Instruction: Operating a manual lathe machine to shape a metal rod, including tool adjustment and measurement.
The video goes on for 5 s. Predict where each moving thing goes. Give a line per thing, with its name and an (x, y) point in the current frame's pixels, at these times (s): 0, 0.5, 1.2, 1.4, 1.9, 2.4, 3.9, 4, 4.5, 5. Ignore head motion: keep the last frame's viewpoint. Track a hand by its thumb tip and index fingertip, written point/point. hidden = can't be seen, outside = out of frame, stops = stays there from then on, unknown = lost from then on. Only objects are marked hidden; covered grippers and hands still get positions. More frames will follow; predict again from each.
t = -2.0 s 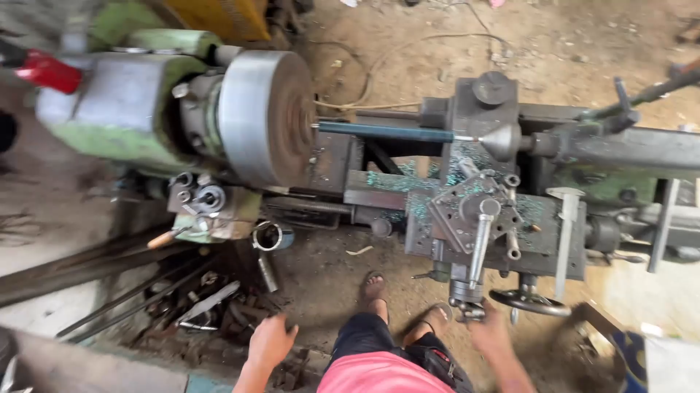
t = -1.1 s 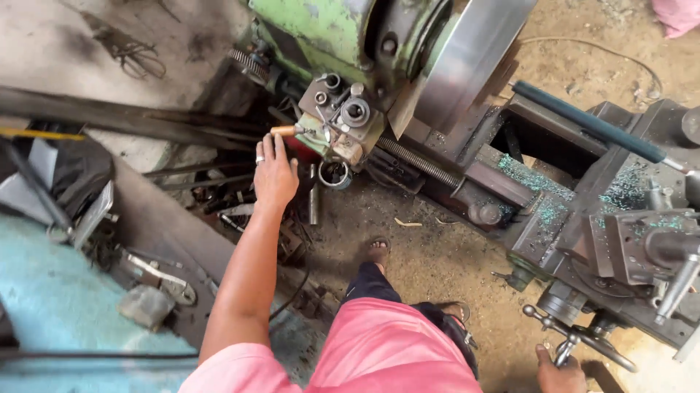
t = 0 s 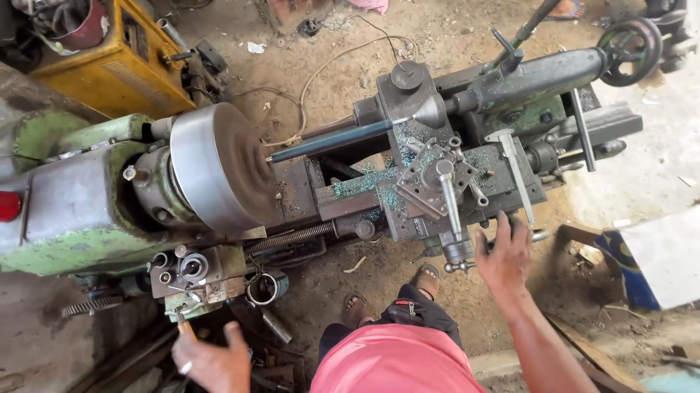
steel ring wrench: (468, 172) (472, 166) (402, 212) (472, 215) (398, 234) (477, 265) (548, 290) (548, 291) (570, 298) (578, 327)
square lathe tool post: (435, 181) (440, 181) (450, 178) (452, 178) (450, 180) (444, 181) (431, 180) (432, 181) (435, 175) (436, 173)
left hand: (231, 324)/(182, 327) (454, 228)/(393, 176) (465, 228)/(410, 169) (462, 224)/(411, 169) (455, 221)/(405, 166) (444, 220)/(408, 159) (448, 208)/(421, 154) (449, 209)/(421, 154) (447, 211)/(417, 156) (446, 211)/(409, 157)
right hand: (479, 230)/(501, 212) (475, 191)/(478, 183) (458, 218)/(422, 217) (520, 230)/(467, 211) (443, 248)/(401, 230) (520, 297)/(488, 262) (564, 314)/(560, 292) (565, 316)/(561, 292) (583, 328)/(585, 305) (584, 359)/(596, 337)

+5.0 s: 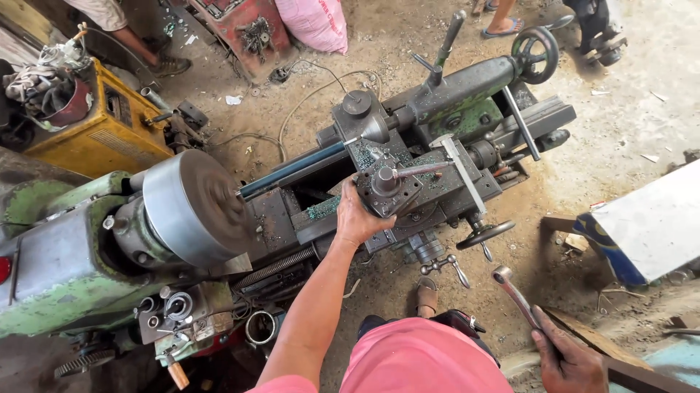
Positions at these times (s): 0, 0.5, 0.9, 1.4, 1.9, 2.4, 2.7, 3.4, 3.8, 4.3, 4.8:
steel ring wrench: (522, 303) (535, 296) (569, 250) (652, 201) (409, 237) (435, 183) (419, 177) stops
vernier caliper: (460, 171) (460, 171) (460, 171) (460, 171) (460, 171) (460, 171) (460, 171) (462, 161) (493, 182) (502, 252) (493, 277)
silver tool post clamp handle: (418, 169) (418, 169) (410, 184) (401, 206) stops
left hand: (395, 217)/(356, 175) (417, 204)/(365, 155) (450, 230)/(441, 182) (395, 273)/(386, 221) (335, 316)/(314, 285) (349, 336)/(332, 310) (364, 347)/(343, 327) (440, 311)/(420, 298) (452, 292)/(436, 285) (491, 258)/(486, 249) (471, 283)/(469, 282)
right hand: (536, 333)/(541, 310) (544, 325)/(555, 299) (572, 277)/(569, 276) (646, 247)/(627, 252) (416, 249)/(427, 252) (435, 200)/(442, 204) (418, 207)/(428, 188) (496, 189)/(489, 173) (515, 194)/(514, 177) (509, 273)/(508, 245) (483, 300)/(490, 273)

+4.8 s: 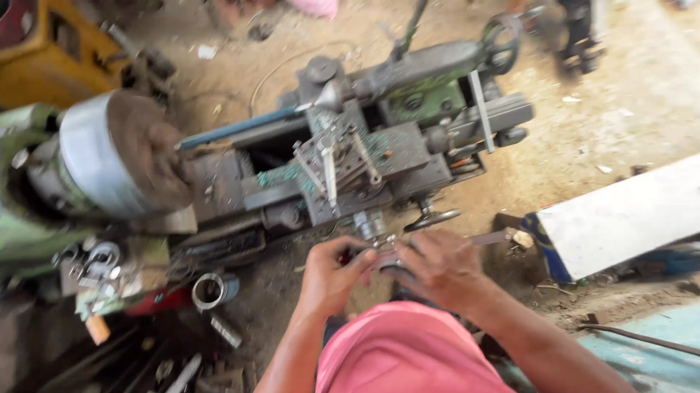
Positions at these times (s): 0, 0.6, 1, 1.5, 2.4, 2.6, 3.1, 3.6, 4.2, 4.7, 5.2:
vernier caliper: (402, 253) (377, 254) (374, 257) (369, 259) (366, 263) (366, 264) (364, 267) (361, 286) (337, 281) (383, 160) (268, 77)
left hand: (376, 255)/(375, 255) (372, 275)/(358, 263) (370, 284)/(358, 272) (366, 284)/(356, 273) (367, 285)/(356, 274) (366, 285)/(354, 277) (364, 284)/(354, 279) (364, 298)/(345, 303) (317, 261)/(322, 282) (371, 233)/(365, 199) (256, 110)/(257, 118)
right hand: (383, 272)/(394, 247) (381, 272)/(384, 232) (384, 271)/(388, 236) (381, 271)/(384, 238) (382, 274)/(385, 240) (380, 274)/(384, 240) (378, 284)/(377, 238) (371, 274)/(388, 273) (351, 274)/(357, 275) (372, 206)/(390, 197) (454, 207)/(471, 197)

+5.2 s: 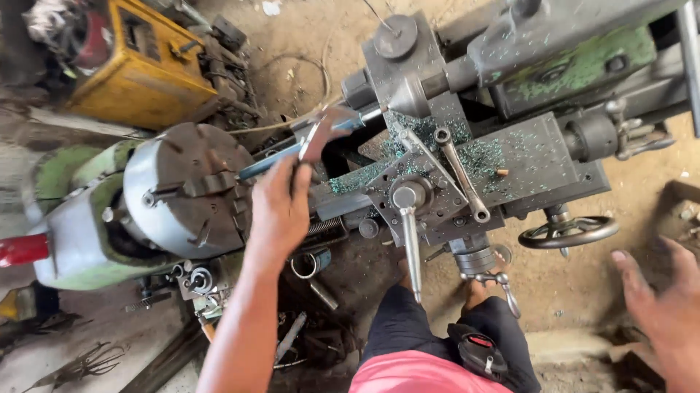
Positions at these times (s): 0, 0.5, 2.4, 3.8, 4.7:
vernier caliper: (314, 140) (343, 98) outside (158, 359) (132, 386)
left hand: (309, 168)/(313, 170) (331, 110)/(332, 95) outside outside outside
right hand: (620, 253)/(659, 237) (574, 256)/(587, 230) (297, 368)/(300, 346) (158, 362)/(161, 355) (132, 386)/(129, 382)

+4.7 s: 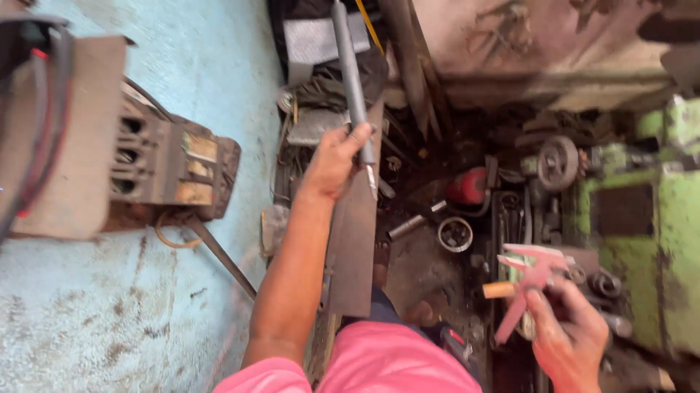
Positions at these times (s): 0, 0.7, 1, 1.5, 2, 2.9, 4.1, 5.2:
vernier caliper: (529, 284) (537, 334) (541, 333) (534, 333) (526, 329) (606, 332) outside outside
grey roller with steel shaft ends: (353, 87) (473, 189) (485, 194) (473, 197) (460, 199) (468, 167) (518, 274) (524, 281)
left hand: (368, 128)/(372, 137) (487, 221)/(495, 207) (499, 223)/(509, 208) (492, 225)/(501, 210) (483, 228)/(492, 213) (477, 245)/(468, 229) (475, 314)/(449, 305) (477, 318)/(454, 307)
right hand: (533, 292)/(539, 284) (541, 350)/(542, 352) (543, 350)/(547, 353) (538, 355)/(540, 353) (529, 349)/(533, 347) (601, 349)/(606, 355) outside outside/(697, 293)

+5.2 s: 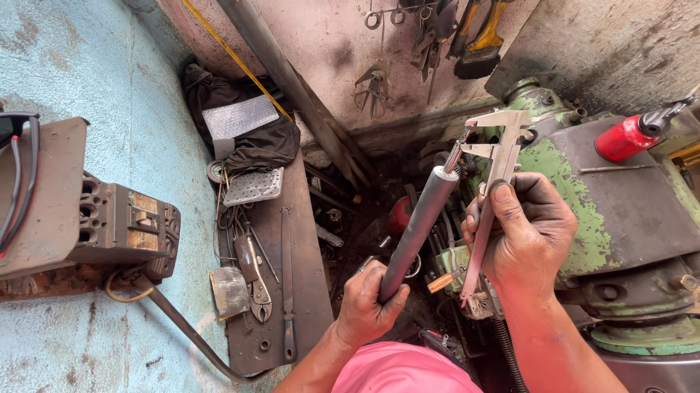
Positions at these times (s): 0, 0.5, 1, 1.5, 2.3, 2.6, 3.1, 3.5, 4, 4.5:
vernier caliper: (501, 169) (491, 166) (486, 162) (484, 162) (542, 316) (546, 389) outside outside outside outside
grey roller with steel shaft ends: (417, 235) (415, 232) (414, 228) (412, 229) (239, 119) (237, 127) (249, 134) (265, 143) hidden hidden
left hand: (406, 287)/(390, 289) (406, 284)/(388, 288) (405, 282)/(388, 286) (405, 280)/(387, 284) (253, 154)/(242, 168) (244, 150)/(223, 164) unknown
right hand: (499, 186)/(501, 199) (489, 182)/(493, 191) (483, 177)/(487, 185) (480, 175)/(484, 184) (547, 344)/(547, 341) outside outside outside outside outside

